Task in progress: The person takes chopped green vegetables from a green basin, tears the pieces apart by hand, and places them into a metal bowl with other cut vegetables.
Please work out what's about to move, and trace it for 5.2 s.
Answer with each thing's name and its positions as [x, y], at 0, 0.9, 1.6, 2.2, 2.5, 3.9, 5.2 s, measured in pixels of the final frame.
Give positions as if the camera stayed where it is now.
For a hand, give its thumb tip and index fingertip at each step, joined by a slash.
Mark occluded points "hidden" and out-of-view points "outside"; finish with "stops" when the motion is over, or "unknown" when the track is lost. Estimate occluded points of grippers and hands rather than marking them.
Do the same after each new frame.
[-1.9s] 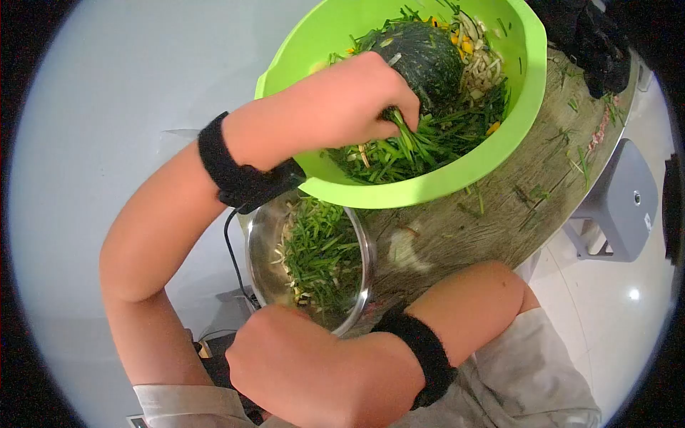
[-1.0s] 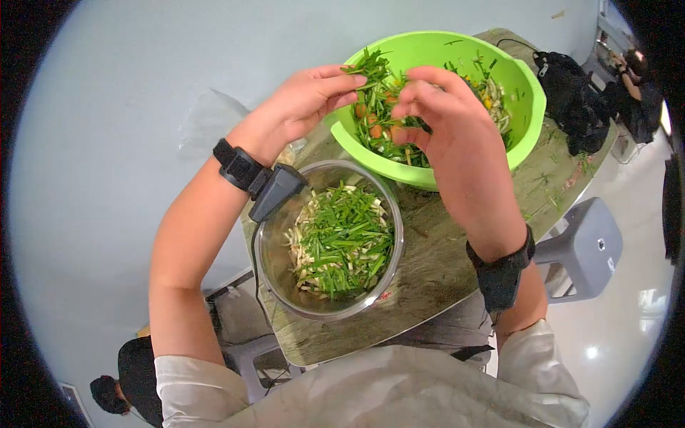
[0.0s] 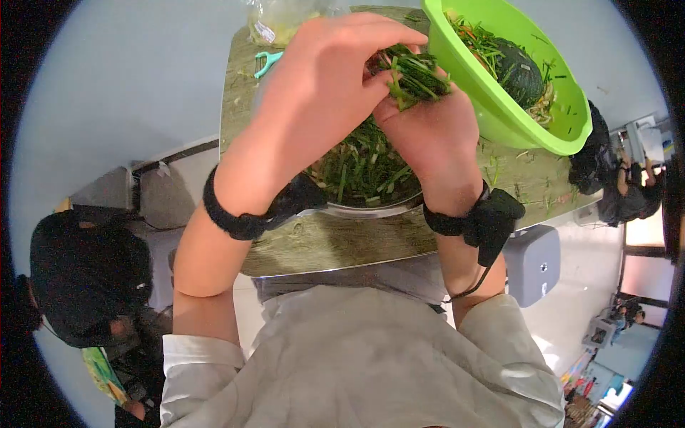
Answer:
handful of chopped green chives: [412, 75] [389, 38] [400, 33] [411, 29] [399, 35] [368, 58] [391, 43]
left hand: [382, 70]/[416, 42] [347, 120]/[339, 94] [325, 113]/[321, 109] [327, 122]/[332, 112] [323, 115]/[326, 106] [332, 113]/[316, 107] [193, 411]/outside
right hand: [432, 63]/[412, 37] [402, 13]/[386, 7] [417, 10]/[407, 2] [424, 8]/[414, 1] [416, 7]/[404, 2] [380, 31]/[364, 28] [403, 19]/[394, 12]

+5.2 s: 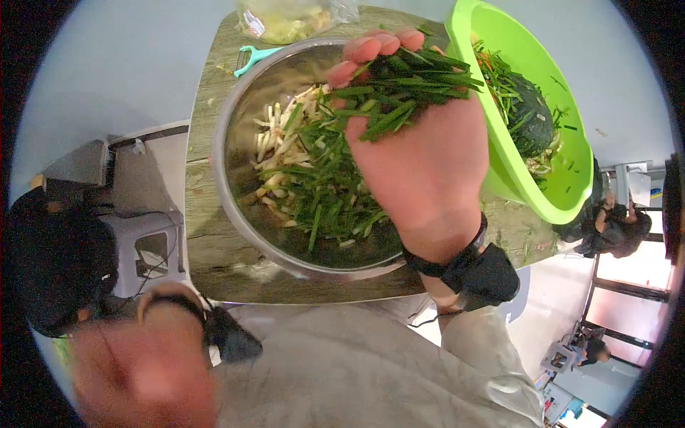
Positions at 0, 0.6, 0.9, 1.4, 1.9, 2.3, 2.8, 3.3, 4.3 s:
handful of chopped green chives: [407, 88] [447, 82] [437, 94] [417, 131] [401, 163] [402, 172] [392, 178] [392, 183] [405, 188]
right hand: [431, 55]/[423, 45] [474, 53]/[461, 41] [468, 70]/[462, 48] [448, 102]/[434, 75] [433, 134]/[426, 98] [428, 138]/[418, 106] [430, 152]/[415, 130] [428, 156]/[418, 141] [451, 166]/[437, 154]

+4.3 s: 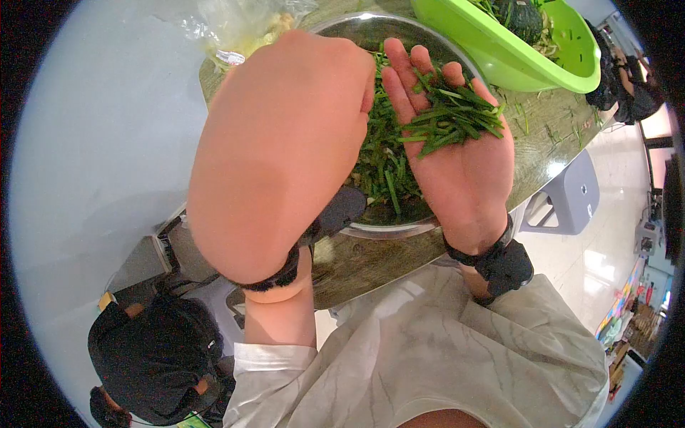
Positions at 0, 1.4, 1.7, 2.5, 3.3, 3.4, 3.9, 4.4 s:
left hand: [343, 110]/[344, 91] [305, 106]/[298, 95] [358, 129]/[354, 108] [325, 119]/[326, 88] [341, 109]/[328, 93] [372, 113]/[360, 97] [309, 95]/[299, 79] [341, 109]/[329, 102]

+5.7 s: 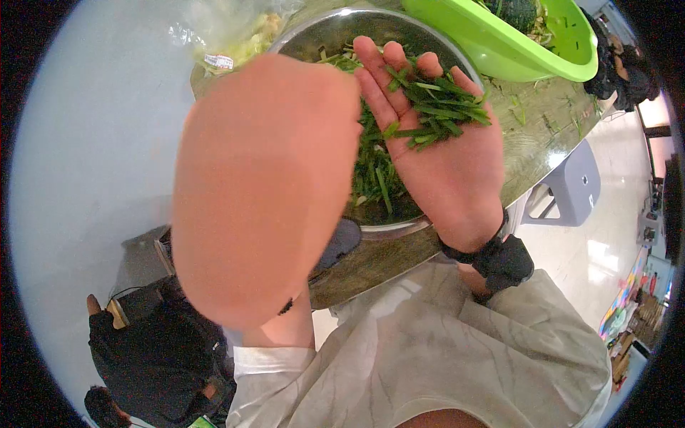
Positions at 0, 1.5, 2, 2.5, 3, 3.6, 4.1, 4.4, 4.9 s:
left hand: [322, 131]/[322, 109] [353, 81]/[368, 55] [359, 78]/[364, 58] [324, 91]/[315, 78] [353, 110]/[375, 69] [377, 97]/[395, 68] [317, 103]/[317, 82] [306, 127]/[295, 107] [364, 152]/[366, 128]

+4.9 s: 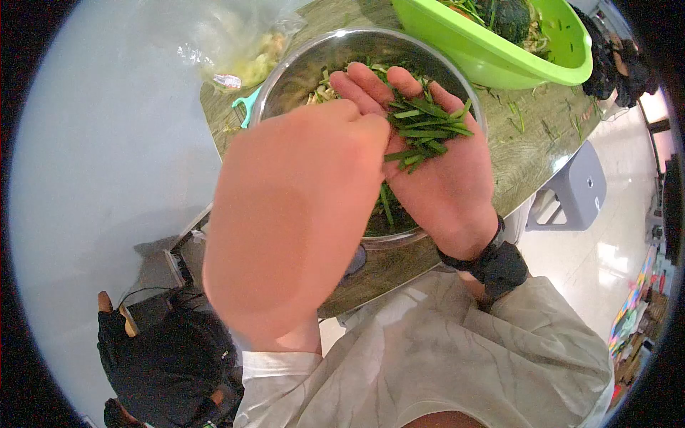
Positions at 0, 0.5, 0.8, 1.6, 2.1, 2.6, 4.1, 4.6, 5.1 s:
handful of chopped green chives: [426, 126] [427, 125] [427, 123] [433, 121] [428, 122] [436, 116] [432, 117] stops
left hand: [358, 168]/[359, 145] [355, 156]/[350, 148] [282, 155]/[277, 141] [378, 161]/[369, 156] [313, 152]/[309, 135] [390, 161]/[382, 149] [351, 136]/[348, 122] [378, 133]/[393, 103] [376, 143]/[378, 118]

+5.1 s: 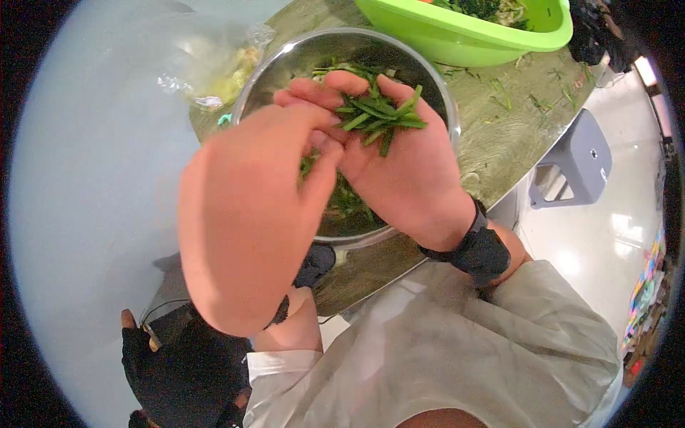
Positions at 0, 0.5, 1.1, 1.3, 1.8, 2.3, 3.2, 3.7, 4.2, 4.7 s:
handful of chopped green chives: [379, 116] [343, 84] [372, 112] [362, 108] [407, 114] [417, 111] stops
left hand: [321, 152]/[319, 129] [275, 135]/[272, 121] [73, 330]/[56, 281] [97, 346]/[77, 308] outside [369, 141]/[359, 104] [333, 139]/[326, 130] [332, 137]/[325, 136] [338, 135]/[333, 122] [335, 135]/[337, 120]
right hand: [388, 75]/[328, 70] [337, 43]/[276, 54] [368, 78]/[329, 95] [358, 70]/[319, 94] [408, 76]/[361, 79] [415, 71]/[356, 65] [421, 70]/[358, 60] [415, 70]/[365, 58] [414, 72]/[366, 56] [414, 71]/[378, 49]

